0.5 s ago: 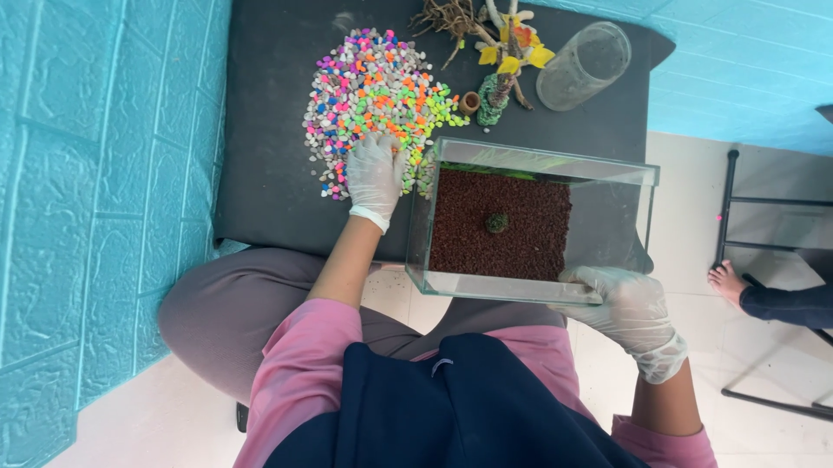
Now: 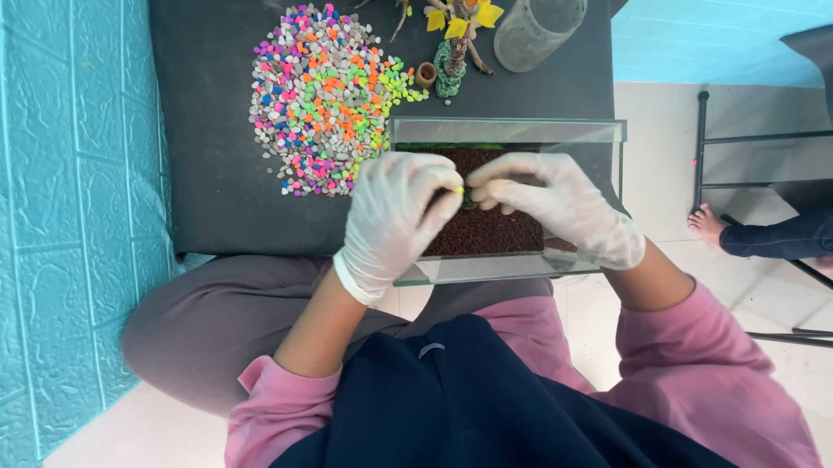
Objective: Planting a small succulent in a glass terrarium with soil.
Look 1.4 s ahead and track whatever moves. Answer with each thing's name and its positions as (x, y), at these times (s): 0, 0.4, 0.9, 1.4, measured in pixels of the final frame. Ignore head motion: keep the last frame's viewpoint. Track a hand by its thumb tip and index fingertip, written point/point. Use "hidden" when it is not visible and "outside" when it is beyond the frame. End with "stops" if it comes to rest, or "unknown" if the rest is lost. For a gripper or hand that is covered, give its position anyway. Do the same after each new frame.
left hand: (460, 190)/(458, 179) (427, 180)/(434, 150) (260, 138)/(217, 126) (262, 141)/(218, 128)
right hand: (490, 183)/(474, 184) (463, 195)/(460, 186) (469, 177)/(468, 183) (475, 185)/(472, 183)

